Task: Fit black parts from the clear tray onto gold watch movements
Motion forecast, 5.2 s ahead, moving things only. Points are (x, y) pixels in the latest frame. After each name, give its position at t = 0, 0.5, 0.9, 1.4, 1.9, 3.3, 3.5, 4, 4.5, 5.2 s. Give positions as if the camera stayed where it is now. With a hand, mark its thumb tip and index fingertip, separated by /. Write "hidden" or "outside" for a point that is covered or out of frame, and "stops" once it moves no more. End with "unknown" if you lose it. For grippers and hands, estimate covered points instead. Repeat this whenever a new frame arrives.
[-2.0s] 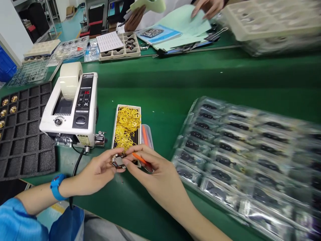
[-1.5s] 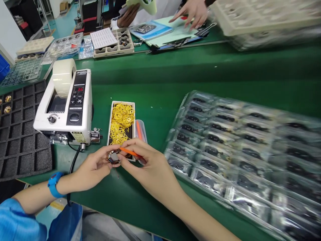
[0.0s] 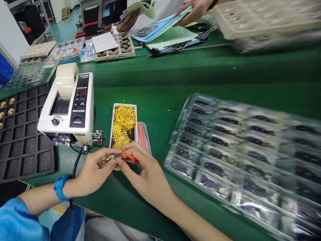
orange plastic stick: (130, 157) (137, 184) (138, 173) (137, 172) (138, 171) (143, 182) (139, 192) (134, 188) (137, 184) (141, 170)
gold watch case: (115, 161) (110, 165) (113, 163) (113, 164) (112, 163) (114, 173) (112, 172) (110, 170) (110, 170) (112, 160)
left hand: (121, 160)/(122, 153) (111, 163)/(114, 165) (124, 163)/(113, 158) (118, 167)/(119, 158) (116, 165)/(121, 159) (122, 174)/(113, 168) (119, 175)/(113, 168) (113, 174)/(109, 169) (114, 173)/(109, 170) (124, 163)/(112, 165)
right hand: (119, 155)/(120, 164) (121, 171)/(115, 170) (122, 161)/(116, 161) (121, 163)/(115, 162) (120, 163)/(116, 162) (122, 168)/(117, 170) (123, 171)/(116, 173) (123, 171)/(119, 179) (118, 169)/(126, 184) (120, 159)/(129, 178)

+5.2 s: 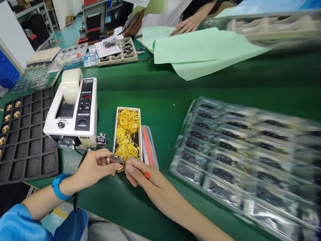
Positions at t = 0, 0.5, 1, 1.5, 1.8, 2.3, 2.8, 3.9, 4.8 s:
orange plastic stick: (147, 175) (146, 173) (155, 170) (155, 172) (151, 172) (148, 170) (145, 165) (152, 170) (144, 154)
gold watch case: (117, 163) (121, 164) (125, 156) (124, 159) (122, 167) (124, 173) (123, 167) (123, 165) (117, 157)
piece of clear tape: hidden hidden hidden hidden (105, 172) (124, 172) (123, 169) (124, 169) (118, 162)
left hand: (129, 167)/(116, 169) (112, 165)/(124, 158) (80, 156)/(83, 154) (70, 154)/(73, 160) (96, 167)/(95, 179) (122, 166)/(115, 179) (125, 166)/(115, 178) (124, 173)/(120, 183) (119, 160)/(114, 173)
right hand: (125, 162)/(134, 183) (126, 160)/(128, 178) (132, 162)/(131, 173) (130, 166)/(128, 174) (131, 170)/(126, 178) (132, 172)/(129, 181) (130, 166)/(130, 180) (132, 164)/(133, 172) (141, 156)/(146, 162)

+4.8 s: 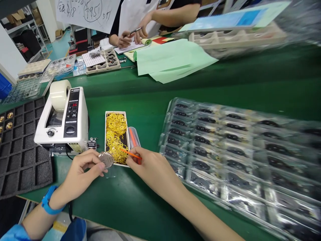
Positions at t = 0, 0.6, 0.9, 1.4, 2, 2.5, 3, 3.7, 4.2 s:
orange plastic stick: (133, 155) (128, 156) (128, 160) (137, 158) (136, 168) (140, 163) (143, 163) (140, 166) (138, 167)
gold watch case: (106, 160) (108, 164) (107, 162) (106, 161) (113, 170) (113, 164) (115, 162) (114, 167) (113, 167)
piece of clear tape: (107, 165) (108, 166) (107, 165) (107, 164) (113, 172) (114, 166) (116, 165) (116, 170) (115, 169)
white box of yellow rings: (117, 137) (115, 140) (112, 141) stops
left hand: (107, 163)/(105, 176) (109, 166)/(106, 179) (107, 164)/(105, 177) (108, 162)/(104, 176) (114, 169)/(108, 180) (109, 165)/(109, 175) (113, 166)/(112, 176) (117, 168)/(110, 179) (113, 168)/(109, 178)
right hand: (131, 158)/(136, 162) (133, 157)/(130, 153) (127, 161)/(128, 159) (129, 158)/(131, 158) (119, 166)/(122, 178) (119, 163)/(122, 175) (124, 160)/(124, 172) (122, 165)/(125, 176) (121, 164)/(124, 176)

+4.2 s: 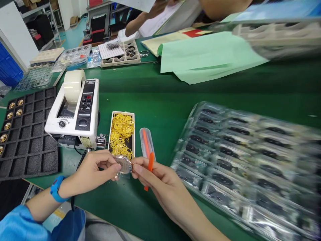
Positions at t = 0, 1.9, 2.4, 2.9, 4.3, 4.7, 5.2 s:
orange plastic stick: (150, 169) hidden (183, 100) (200, 151) (150, 190) (138, 190) (162, 189)
gold watch case: (123, 165) hidden (239, 100) stops
gold watch case: hidden hidden outside hidden (119, 152) (117, 151) (122, 155)
left hand: (122, 166)/(116, 176) (66, 163)/(76, 161) (4, 151)/(2, 154) unknown

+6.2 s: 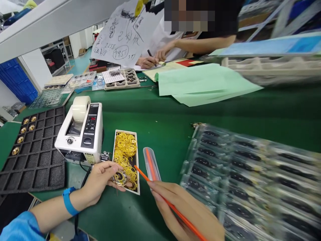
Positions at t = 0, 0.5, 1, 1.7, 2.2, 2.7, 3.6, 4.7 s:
orange plastic stick: (170, 204) (191, 214) (145, 208) (138, 185) (154, 180) (217, 179) outside (153, 193)
gold watch case: (120, 177) (121, 180) (122, 178) (123, 183) (114, 167) (114, 168) (117, 170) (119, 174)
left hand: (123, 166)/(123, 171) (136, 188)/(125, 178) (134, 187)/(126, 174) (125, 193)/(129, 175) (117, 176)/(115, 162) (111, 164)/(113, 159) (116, 166)/(118, 161) (127, 177)/(120, 190)
right hand: (156, 192)/(145, 189) (163, 189)/(151, 186) (144, 192)/(134, 188) (134, 182)/(128, 184) (135, 178)/(143, 191) (209, 180)/(202, 176) outside (144, 178)/(136, 177)

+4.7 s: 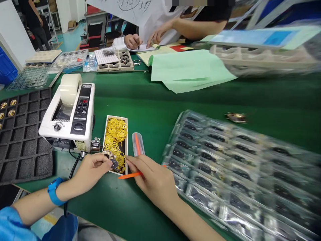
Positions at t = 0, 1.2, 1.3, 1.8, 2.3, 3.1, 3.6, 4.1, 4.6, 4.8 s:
orange plastic stick: (138, 173) (148, 166) (146, 165) (139, 163) (133, 162) (135, 164) (143, 209) (140, 189) stops
gold watch case: (109, 159) (121, 165) (121, 165) (119, 164) (117, 163) (117, 166) (111, 165) (115, 169) stops
left hand: (117, 162)/(109, 174) (120, 172)/(126, 154) (119, 172)/(127, 154) (116, 171)/(124, 155) (121, 168)/(120, 159) (125, 165)/(115, 160) (113, 166)/(107, 165) (125, 175)/(119, 163) (116, 174)/(120, 165) (116, 174)/(120, 166)
right hand: (131, 160)/(123, 160) (128, 164)/(127, 172) (128, 163)/(127, 172) (126, 161)/(125, 168) (123, 160)/(123, 169) (122, 161)/(128, 173) (125, 189)/(114, 189) (126, 171)/(118, 170) (124, 173)/(118, 171) (124, 174)/(118, 171)

